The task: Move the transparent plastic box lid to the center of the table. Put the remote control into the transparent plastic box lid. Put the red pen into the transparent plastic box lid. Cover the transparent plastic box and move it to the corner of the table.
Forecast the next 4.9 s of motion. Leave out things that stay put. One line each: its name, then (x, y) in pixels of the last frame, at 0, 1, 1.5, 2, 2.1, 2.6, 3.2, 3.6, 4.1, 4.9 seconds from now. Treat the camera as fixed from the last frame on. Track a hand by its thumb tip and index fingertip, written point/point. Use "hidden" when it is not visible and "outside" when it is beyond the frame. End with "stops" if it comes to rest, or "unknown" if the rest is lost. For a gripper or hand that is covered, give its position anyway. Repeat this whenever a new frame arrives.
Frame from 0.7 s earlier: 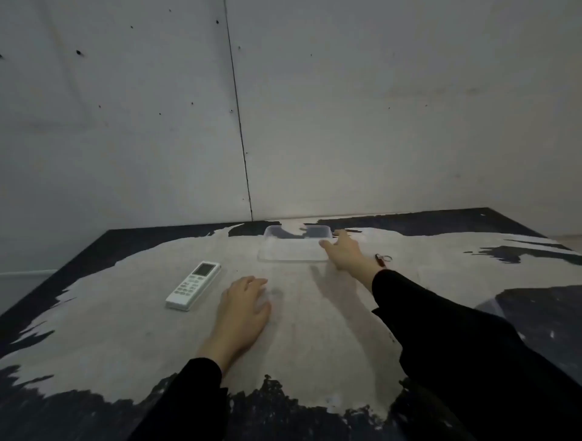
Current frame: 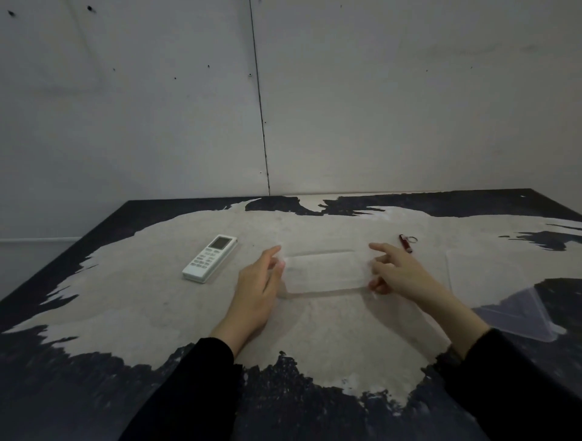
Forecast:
white remote control: (210, 257) (313, 264) stops
small red pen with key ring: (406, 244) (406, 244) (405, 241) (373, 226) (351, 231) (331, 251) (333, 293) stops
flat transparent plastic lid: (498, 294) (498, 294) (498, 294) (498, 294) (498, 294) (498, 294) (498, 294) (498, 294) (482, 269) (346, 228)
left hand: (281, 261)/(283, 246) (310, 269)/(316, 250) (301, 267)/(309, 247) (318, 248)/(318, 228) (327, 255)/(325, 234) (322, 268)/(326, 262) (314, 275)/(303, 286) (318, 261)/(315, 268) (319, 253)/(322, 256) (290, 229)/(293, 213)
right hand: (374, 264)/(368, 245) (367, 268)/(360, 248) (406, 245)/(415, 246) (382, 227)/(383, 225) (359, 231)/(359, 228) (344, 246)/(340, 243) (339, 269)/(342, 278) (422, 246)/(437, 244) (433, 243)/(427, 243) (378, 219)/(388, 198)

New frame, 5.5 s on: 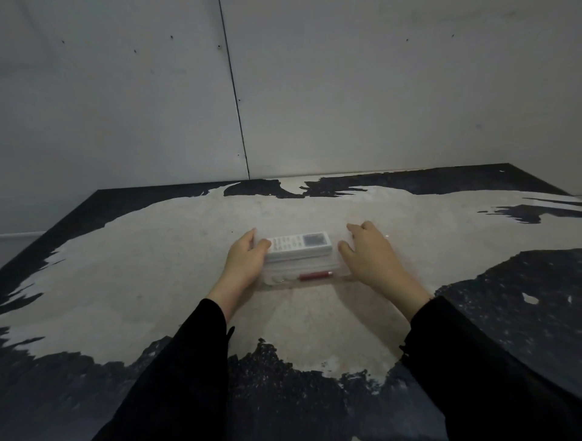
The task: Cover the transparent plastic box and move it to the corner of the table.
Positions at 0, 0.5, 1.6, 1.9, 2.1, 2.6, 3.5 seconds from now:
transparent plastic box: (307, 264) (307, 264) (307, 264) (307, 264) (308, 265) (325, 257) (484, 171)
white remote control: (296, 245) (296, 245) (296, 245) (296, 245) (298, 244) (316, 239) (473, 165)
small red pen with key ring: (315, 275) (315, 275) (315, 275) (315, 275) (315, 276) (335, 266) hidden
flat transparent plastic lid: (306, 247) (305, 248) (307, 247) (305, 251) (308, 252) (326, 247) (489, 159)
left hand: (266, 240)/(259, 232) (278, 234)/(273, 209) (304, 244)/(295, 221) (277, 237)/(285, 227) (280, 233)/(282, 243) (307, 267)/(306, 255) (486, 190)/(464, 177)
right hand: (344, 241)/(349, 232) (324, 245)/(330, 221) (313, 240)/(310, 221) (329, 235)/(318, 226) (327, 231)/(329, 238) (351, 264)/(346, 246) (487, 186)/(491, 176)

